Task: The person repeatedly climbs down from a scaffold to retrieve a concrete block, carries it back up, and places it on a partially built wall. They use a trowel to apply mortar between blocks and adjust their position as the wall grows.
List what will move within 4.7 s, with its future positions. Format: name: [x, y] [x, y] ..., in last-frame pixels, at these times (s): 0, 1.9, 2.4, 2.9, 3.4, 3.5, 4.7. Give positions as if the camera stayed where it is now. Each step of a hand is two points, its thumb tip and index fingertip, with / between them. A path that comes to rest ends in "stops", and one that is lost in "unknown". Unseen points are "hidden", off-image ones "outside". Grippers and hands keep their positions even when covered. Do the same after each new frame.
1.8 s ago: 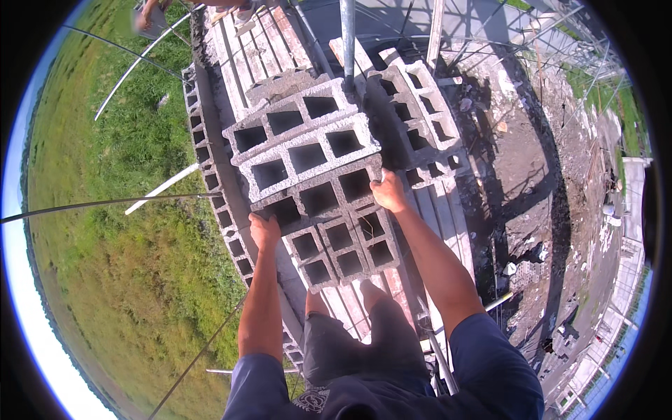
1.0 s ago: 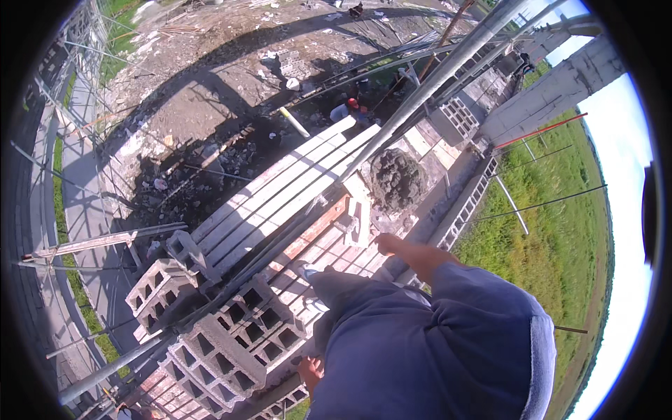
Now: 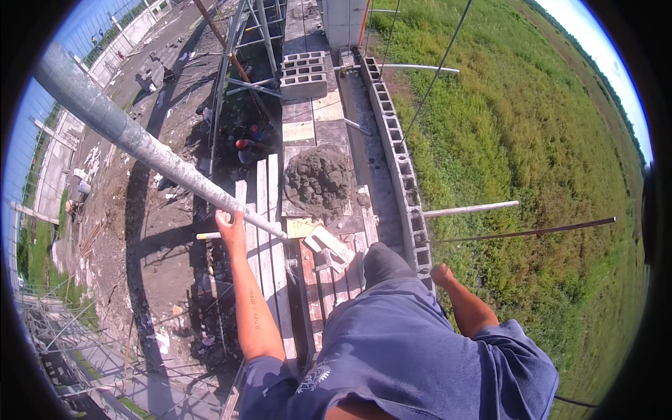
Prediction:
left hand: [239, 211]/[226, 210] [308, 127]/[310, 127] [258, 27]/[253, 32] [244, 8]/[236, 13] [241, 18]/[235, 23] [244, 19]/[239, 26] [293, 26]/[294, 31]
right hand: [431, 275]/[433, 277] [374, 81]/[373, 83] [361, 50]/[359, 52] [366, 43]/[366, 46] [330, 31]/[330, 33] [318, 31]/[318, 32] [264, 16]/[266, 17]

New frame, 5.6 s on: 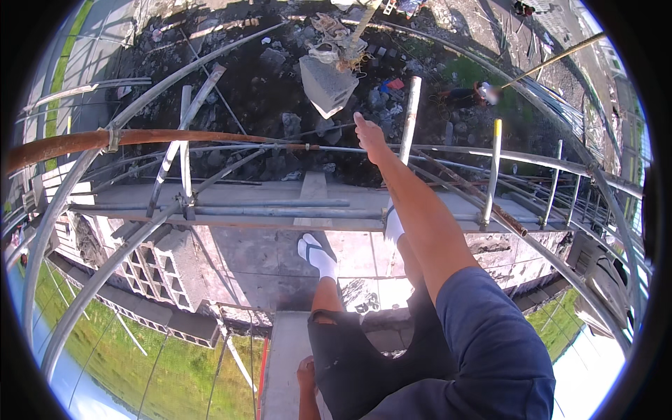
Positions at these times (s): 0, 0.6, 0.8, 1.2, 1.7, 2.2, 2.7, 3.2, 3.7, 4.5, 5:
gray hollow concrete block: [327, 85] [332, 56] [343, 56] [380, 126] [464, 254] [502, 340] [447, 363] [438, 365] [480, 353] [560, 311] [589, 296]
yellow hoist rope with hook: [342, 47] [342, 47] [342, 47] [379, 75] [373, 148] hidden hidden hidden hidden hidden hidden
left hand: [310, 362]/[312, 358] [319, 364]/[320, 361] [316, 362]/[315, 356] [342, 231]/[302, 208] [335, 137]/[319, 138] [432, 194]/[429, 188] [505, 225]/[494, 214] [533, 292]/[530, 285] [581, 271]/[577, 265] [628, 253]/[630, 243] [632, 250]/[635, 242]
right hand: [355, 114]/[357, 127] [330, 55]/[331, 69] [338, 62]/[343, 66] [397, 134]/[397, 129] [475, 277]/[471, 269] [490, 363]/[485, 361] [438, 378]/[435, 377] [433, 380]/[430, 378] [477, 369]/[478, 367] [560, 317]/[558, 317] [586, 304]/[585, 303]

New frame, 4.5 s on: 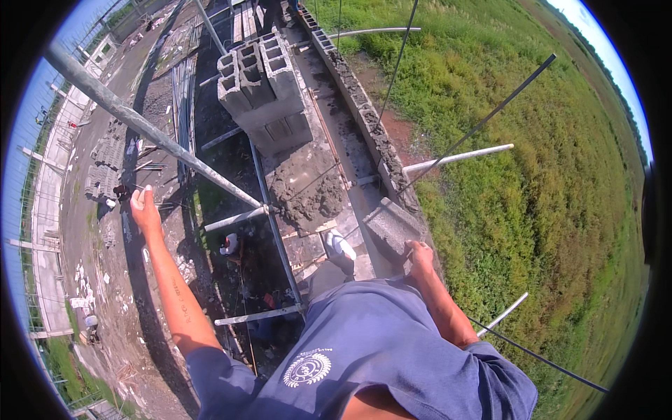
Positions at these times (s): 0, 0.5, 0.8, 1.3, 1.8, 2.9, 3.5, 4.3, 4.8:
gray hollow concrete block: [397, 231] [322, 120] [320, 104] [330, 73] [314, 24] [240, 73] [237, 38] [238, 42] [235, 45]
left hand: [147, 187]/[138, 190] [140, 131]/[125, 148] [126, 157]/[111, 175] [119, 189]/[109, 208] [132, 213]/[132, 235] [170, 137]/[157, 149] [245, 54]/[238, 59] [237, 59]/[231, 62] [235, 63]/[229, 65]
right hand: [408, 244]/[410, 245] [348, 132]/[348, 136] [329, 118]/[332, 123] [339, 86]/[342, 93] [333, 26]/[335, 29] [241, 57]/[237, 57] [252, 46]/[249, 44] [248, 52]/[252, 52] [245, 53]/[250, 53]

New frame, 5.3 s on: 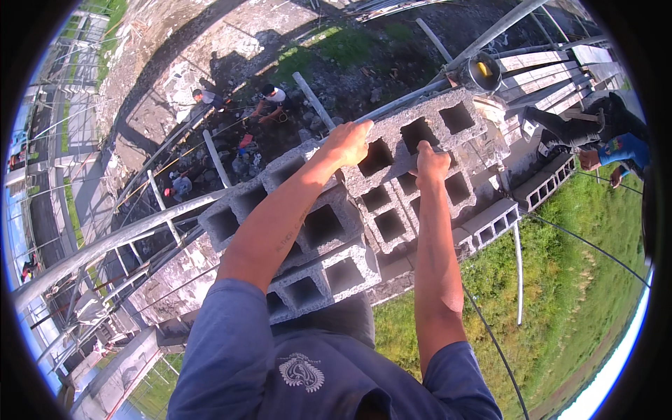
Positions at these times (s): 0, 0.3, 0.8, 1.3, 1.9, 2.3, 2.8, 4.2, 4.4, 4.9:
left hand: [367, 147]/[364, 133] [367, 148]/[364, 122] [200, 160]/[196, 150] [198, 297]/[200, 295] [240, 344]/[243, 346] [181, 305]/[184, 301] [152, 317]/[156, 314] [139, 354]/[143, 352] [146, 349]/[148, 346] [138, 339]/[141, 339]
right hand: [419, 144]/[423, 154] [415, 146]/[428, 155] [450, 270]/[449, 270] [421, 250]/[441, 248] [433, 230]/[447, 230] [417, 198]/[429, 202] [173, 250]/[178, 250] [121, 303]/[123, 301] [121, 314]/[122, 311] [112, 300]/[113, 300]

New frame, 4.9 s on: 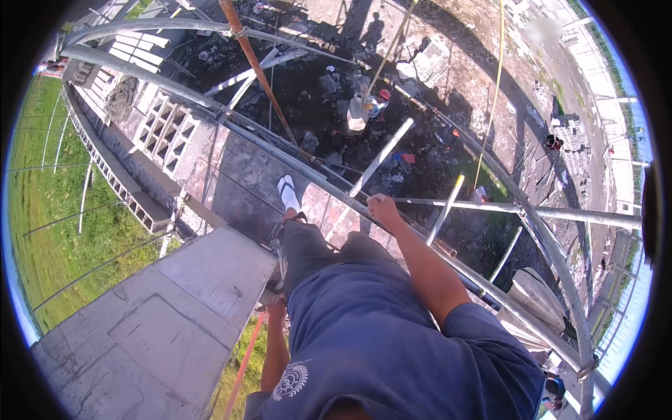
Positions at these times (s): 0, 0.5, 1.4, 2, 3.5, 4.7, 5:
gray hollow concrete block: [357, 117] [357, 117] [372, 85] [372, 88] [256, 151] [146, 135] [147, 136]
yellow hoist rope with hook: [364, 101] [364, 101] [364, 101] [395, 67] [331, 103] stops
left hand: [281, 297]/[282, 297] [199, 209]/[202, 209] [249, 260]/[249, 263] [254, 195]/[252, 194] [261, 159]/[259, 158] [165, 146]/[166, 143] [173, 150]/[162, 150]
right hand: [369, 201]/[369, 203] [370, 153]/[370, 159] [384, 86]/[381, 96] [379, 91]/[381, 94] [300, 141]/[300, 138] [135, 58]/[138, 55] [137, 64]/[144, 57]

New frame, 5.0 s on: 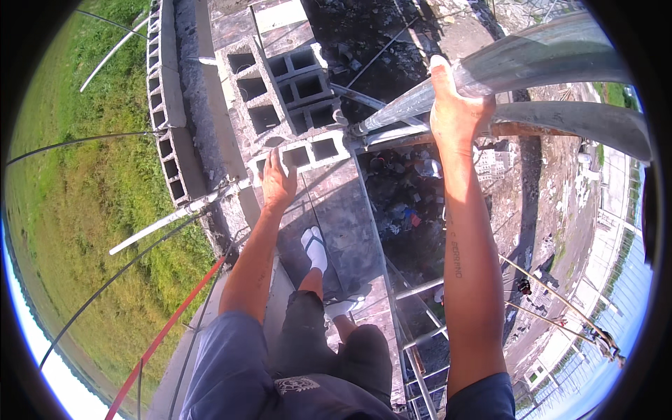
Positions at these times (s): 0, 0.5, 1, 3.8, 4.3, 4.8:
left hand: [294, 171]/[276, 151] [290, 300]/[279, 290] [357, 286]/[350, 283] unknown
right hand: [434, 62]/[452, 69] [406, 295]/[411, 286] [403, 357]/[405, 353] [364, 414]/[369, 402] [384, 395]/[384, 387] [389, 392]/[384, 390]

